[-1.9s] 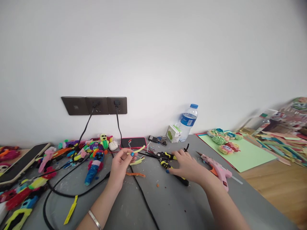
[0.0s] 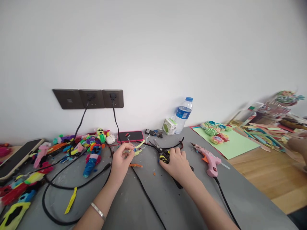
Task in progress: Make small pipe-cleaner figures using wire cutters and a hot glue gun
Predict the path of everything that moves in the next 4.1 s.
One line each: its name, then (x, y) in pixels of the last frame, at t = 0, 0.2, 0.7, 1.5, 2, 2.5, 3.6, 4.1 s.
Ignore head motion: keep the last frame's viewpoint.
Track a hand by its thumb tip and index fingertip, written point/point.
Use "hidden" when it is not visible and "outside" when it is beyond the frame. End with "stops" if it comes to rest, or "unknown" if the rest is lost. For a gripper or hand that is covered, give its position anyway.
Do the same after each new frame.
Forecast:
yellow and black wire cutters: (164, 157) (162, 154) (172, 151) stops
pale yellow pipe cleaner piece: (139, 146) (140, 146) (137, 145) (139, 149) (139, 153) (140, 154) (137, 147) (137, 148)
left hand: (134, 150)/(133, 151) (134, 150)/(134, 150) (133, 149)/(134, 149) (136, 146)/(133, 147) (138, 148)/(136, 145) (139, 148)/(138, 148) (134, 147)/(134, 149) (136, 150)/(136, 151)
right hand: (163, 160)/(168, 157) (159, 157)/(164, 152) (140, 140)/(138, 141) (141, 143)/(141, 146) (139, 148)/(139, 150) (139, 150)/(140, 151) (140, 146)/(139, 146) (140, 145)/(140, 147)

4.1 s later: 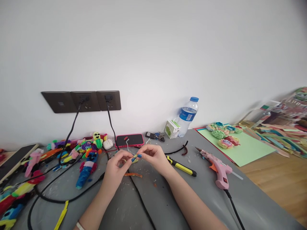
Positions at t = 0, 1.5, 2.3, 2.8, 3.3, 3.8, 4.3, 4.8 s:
yellow and black wire cutters: (175, 164) (175, 164) (175, 164) (175, 164) (175, 164) (168, 171) (166, 203) (153, 194)
left hand: (134, 158)/(134, 160) (138, 160)/(137, 162) (135, 157)/(133, 159) (132, 156)/(130, 157) (131, 156)/(129, 156) (131, 157)/(129, 156) (131, 157)/(131, 156) (132, 159)/(133, 159)
right hand: (138, 154)/(138, 155) (137, 154)/(138, 154) (137, 153)/(138, 152) (142, 147)/(141, 145) (154, 147)/(152, 146) (170, 179)/(174, 169) (177, 204)/(156, 194) (160, 192)/(149, 194)

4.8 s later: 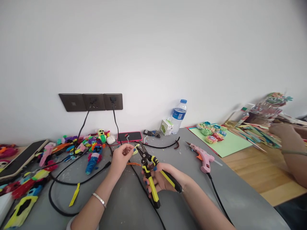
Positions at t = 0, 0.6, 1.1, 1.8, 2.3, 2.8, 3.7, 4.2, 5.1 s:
yellow and black wire cutters: (150, 166) (151, 169) (165, 158) (165, 160) (170, 156) stops
pale yellow pipe cleaner piece: (136, 147) (136, 146) (144, 157) (145, 163) stops
pale yellow pipe cleaner piece: hidden hidden hidden (135, 150) (123, 144) (129, 147) (139, 145) (138, 149) (134, 146)
left hand: (133, 149)/(133, 150) (131, 149)/(133, 150) (139, 155)/(142, 156) (132, 151)/(135, 154) (129, 144)/(132, 149) (133, 145)/(133, 152) (135, 151)/(139, 152) (135, 150)/(138, 151) (133, 148)/(133, 149)
right hand: (155, 171)/(146, 174) (152, 175)/(147, 175) (167, 161)/(161, 163) (164, 164)/(168, 156) (140, 150)/(137, 146) (137, 144)/(137, 144) (139, 141)/(140, 141) (138, 142)/(140, 143) (136, 143)/(138, 146)

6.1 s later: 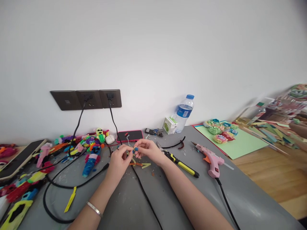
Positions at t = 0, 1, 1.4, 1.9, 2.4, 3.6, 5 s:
left hand: (131, 151)/(133, 152) (132, 150)/(134, 148) (131, 150)/(133, 150) (130, 149)/(133, 150) (132, 148)/(132, 146) (134, 150)/(133, 147) (135, 147)/(135, 150)

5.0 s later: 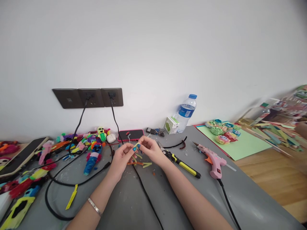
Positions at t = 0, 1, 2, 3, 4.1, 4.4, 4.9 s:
yellow and black wire cutters: (174, 158) (171, 173) (161, 195) (154, 194) (179, 175) (176, 172) (182, 169)
pale yellow pipe cleaner piece: (137, 146) (133, 145) (136, 147) (139, 148) (146, 165) stops
pale yellow pipe cleaner piece: (139, 155) (139, 155) (139, 155) (139, 155) (137, 156) (130, 147) (133, 143)
left hand: (137, 146)/(136, 149) (129, 145)/(128, 147) (131, 148)/(133, 148) (132, 150)/(134, 150) (132, 155)/(135, 157) (130, 148)/(131, 149) (130, 148)/(131, 147)
right hand: (137, 144)/(139, 147) (159, 150)/(159, 150) (179, 208)/(151, 200) (157, 197)/(148, 194) (178, 181)/(177, 168) (173, 175)/(177, 163) (154, 153)/(150, 147)

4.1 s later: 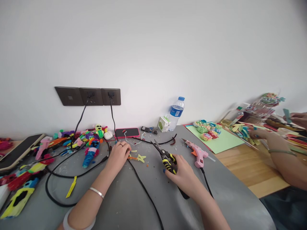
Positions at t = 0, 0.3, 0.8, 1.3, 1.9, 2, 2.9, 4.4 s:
yellow and black wire cutters: (168, 162) (166, 162) (170, 152) stops
pale yellow pipe cleaner piece: (133, 151) (127, 142) (130, 138) (132, 142) (131, 140) (131, 141) (134, 144) (134, 144)
left hand: (128, 150)/(130, 152) (126, 143)/(128, 143) (126, 143)/(128, 141) (129, 144)/(131, 144) (128, 138)/(128, 138) (128, 138)/(128, 137) (132, 144)/(136, 144) (132, 142)/(133, 145)
right hand: (168, 170)/(168, 160) (165, 167)/(168, 156) (148, 146)/(145, 142) (133, 140)/(133, 142) (137, 139)/(136, 140) (137, 139)/(136, 141) stops

